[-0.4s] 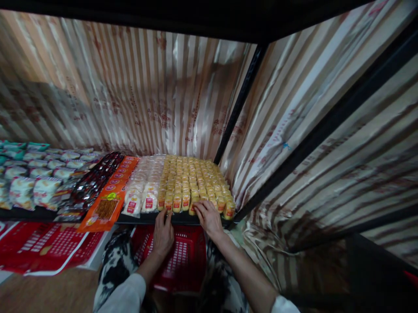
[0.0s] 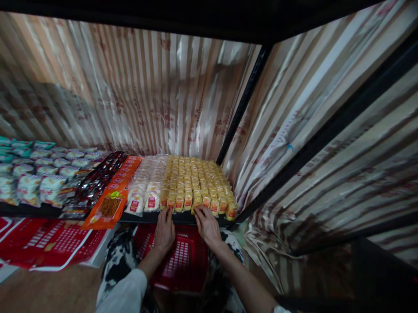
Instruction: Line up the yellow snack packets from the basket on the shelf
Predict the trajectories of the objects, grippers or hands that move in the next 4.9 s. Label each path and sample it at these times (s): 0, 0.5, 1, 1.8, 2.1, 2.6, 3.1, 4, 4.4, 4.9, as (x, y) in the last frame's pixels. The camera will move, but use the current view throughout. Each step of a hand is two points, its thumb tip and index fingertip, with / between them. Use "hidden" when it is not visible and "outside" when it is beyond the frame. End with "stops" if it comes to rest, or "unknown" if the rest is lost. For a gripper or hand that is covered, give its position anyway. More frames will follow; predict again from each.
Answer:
left hand: (171, 221)/(173, 207) (169, 222)/(173, 208) (169, 227)/(174, 213) (173, 240)/(179, 229) (172, 239)/(179, 229) (168, 243)/(175, 233) (155, 249)/(163, 237) (133, 213)/(129, 200) (134, 210)/(130, 197) (133, 206)/(130, 196)
right hand: (198, 216)/(193, 208) (200, 221)/(193, 209) (208, 222)/(207, 208) (213, 226)/(210, 212) (220, 224)/(222, 210) (220, 223)/(222, 210) (219, 224)/(219, 212) (153, 221)/(147, 212) (143, 210)/(139, 201) (143, 208)/(137, 199)

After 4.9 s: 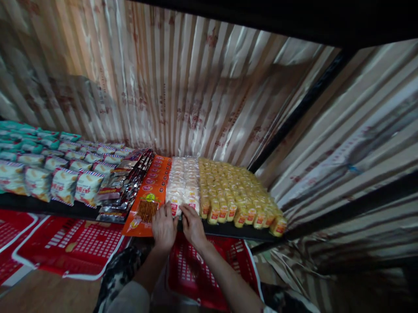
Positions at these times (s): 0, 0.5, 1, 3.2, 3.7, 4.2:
right hand: (185, 217)/(179, 207) (179, 209)/(175, 199) (178, 210)/(176, 201) (182, 210)/(180, 198) stops

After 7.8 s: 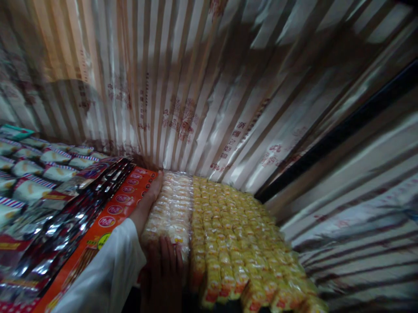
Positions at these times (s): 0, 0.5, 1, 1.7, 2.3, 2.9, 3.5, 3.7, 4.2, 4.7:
rows of white snack packets: (171, 216) (171, 215) (170, 216) (168, 218) (167, 218) (164, 224) stops
right hand: (147, 268)/(152, 244) (147, 269)/(152, 245) (147, 270)/(150, 248) (147, 269)/(148, 246) (146, 286)/(147, 256) outside outside/(252, 311) outside/(253, 312) outside outside

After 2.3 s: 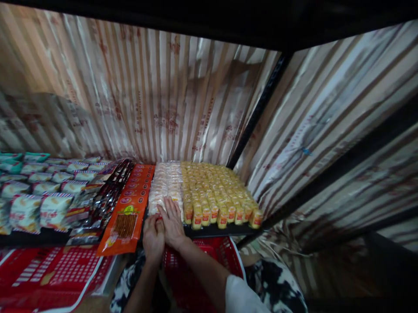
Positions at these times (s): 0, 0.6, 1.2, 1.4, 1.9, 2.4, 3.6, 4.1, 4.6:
left hand: (157, 221)/(159, 215) (176, 234)/(181, 229) (196, 227)/(198, 220) (197, 229)/(198, 223) (204, 237)/(206, 229) (225, 239)/(227, 225) (224, 245)/(228, 229) (206, 243)/(207, 226) (201, 237)/(201, 220)
right hand: (160, 221)/(157, 207) (227, 235)/(223, 223) (226, 234)/(221, 221) (227, 235)/(222, 221) (235, 240)/(231, 224) (248, 240)/(243, 222) (249, 238)/(250, 222) (232, 244)/(222, 225) (229, 241)/(222, 224)

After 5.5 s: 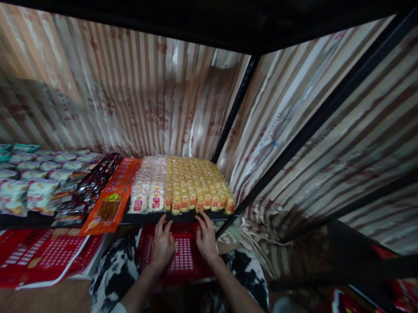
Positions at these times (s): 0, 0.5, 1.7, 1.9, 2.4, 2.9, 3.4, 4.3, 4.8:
left hand: (168, 233)/(173, 221) (146, 257)/(156, 243) (176, 218)/(179, 205) (177, 216)/(180, 204) (179, 215)/(180, 204) (179, 215)/(181, 202) (180, 215)/(181, 202) (180, 214)/(180, 202) (188, 220)/(190, 209)
right hand: (201, 230)/(195, 217) (185, 252)/(179, 237) (185, 189)/(177, 181) (179, 181)/(173, 177) (181, 178)/(176, 177) (180, 178)/(173, 174) (181, 177)/(175, 173) (200, 176)/(193, 172) (199, 188)/(191, 185)

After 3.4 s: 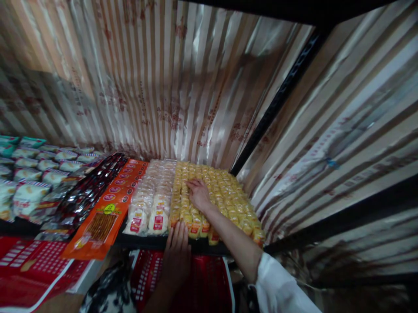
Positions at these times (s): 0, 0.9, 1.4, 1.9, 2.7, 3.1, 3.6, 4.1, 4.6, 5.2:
left hand: (184, 244)/(187, 227) (185, 244)/(186, 229) (195, 255)/(199, 239) (193, 249)/(197, 233) (195, 257)/(203, 242) (209, 252)/(212, 233) (210, 252)/(211, 233) (210, 251)/(212, 233) (215, 257)/(220, 241) (214, 255)/(219, 239)
right hand: (190, 191)/(183, 184) (216, 195)/(206, 188) (214, 213)/(203, 206) unknown

